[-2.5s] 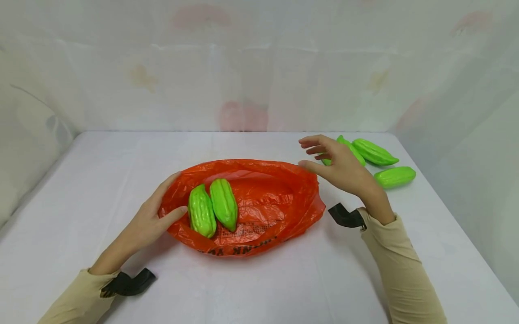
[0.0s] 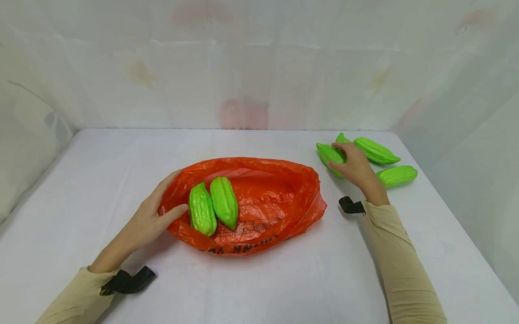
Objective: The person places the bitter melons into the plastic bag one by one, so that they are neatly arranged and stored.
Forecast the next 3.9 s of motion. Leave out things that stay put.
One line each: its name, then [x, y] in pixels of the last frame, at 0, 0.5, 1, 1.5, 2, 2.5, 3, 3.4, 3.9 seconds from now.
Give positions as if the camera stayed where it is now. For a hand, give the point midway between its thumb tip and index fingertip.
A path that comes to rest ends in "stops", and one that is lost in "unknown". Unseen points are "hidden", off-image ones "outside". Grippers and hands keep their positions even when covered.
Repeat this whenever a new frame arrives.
green bitter melon: [332, 159] [330, 160] [330, 163] [331, 163] [330, 161] [328, 159] [326, 158] [325, 156] [320, 155]
right hand: [326, 154] [323, 159] [322, 162] [322, 161] [321, 159] [319, 156] [317, 153] [316, 152] [309, 150]

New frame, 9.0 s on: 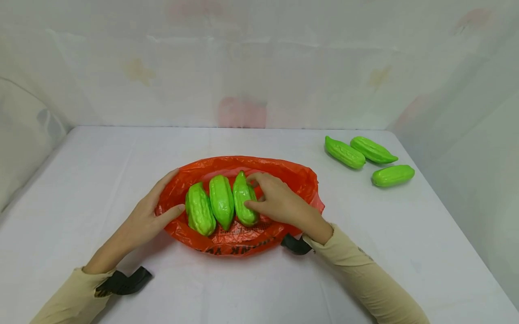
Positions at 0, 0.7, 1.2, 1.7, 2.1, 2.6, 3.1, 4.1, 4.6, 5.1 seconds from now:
right hand: [240, 194] [248, 183] [265, 170] [282, 160] [294, 154] [307, 148] [318, 145] [334, 149] [334, 151] [333, 153]

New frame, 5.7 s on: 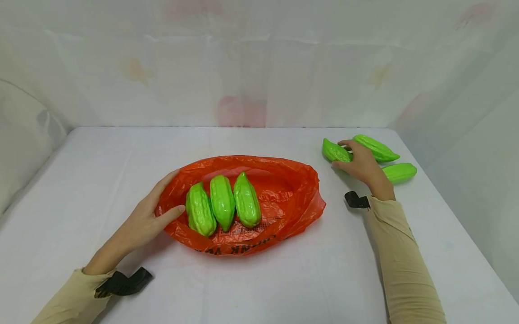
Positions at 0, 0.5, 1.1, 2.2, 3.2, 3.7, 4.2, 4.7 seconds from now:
green bitter melon: [340, 154] [338, 153] [334, 151] [324, 149] [311, 146] [299, 153] [279, 162] [264, 175]
right hand: [331, 154] [329, 153] [325, 151] [314, 145] [301, 143] [288, 149] [269, 158] [254, 172]

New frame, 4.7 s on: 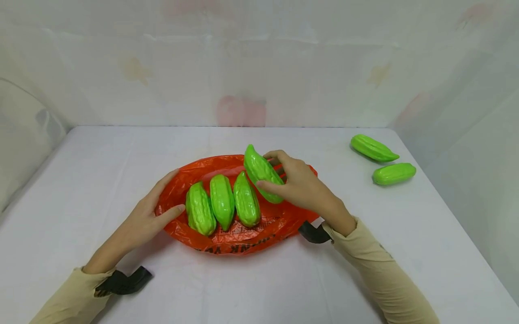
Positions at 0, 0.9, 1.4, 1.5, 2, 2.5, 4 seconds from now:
green bitter melon: [264, 175] [267, 189] [267, 194] stops
right hand: [254, 172] [257, 185] [256, 185] [256, 185] [258, 186] [264, 176] [306, 150]

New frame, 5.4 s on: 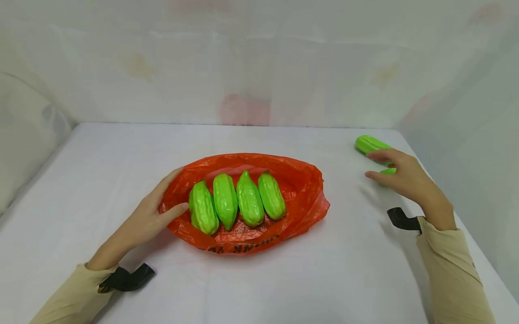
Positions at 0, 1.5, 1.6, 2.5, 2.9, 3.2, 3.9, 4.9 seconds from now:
green bitter melon: [390, 172] [396, 175] [394, 176] [385, 178] [382, 176] [378, 174] [372, 177] [364, 172]
right hand: [362, 166] [386, 177] [384, 178] [374, 179] [371, 176] [367, 173] [359, 171] [352, 162]

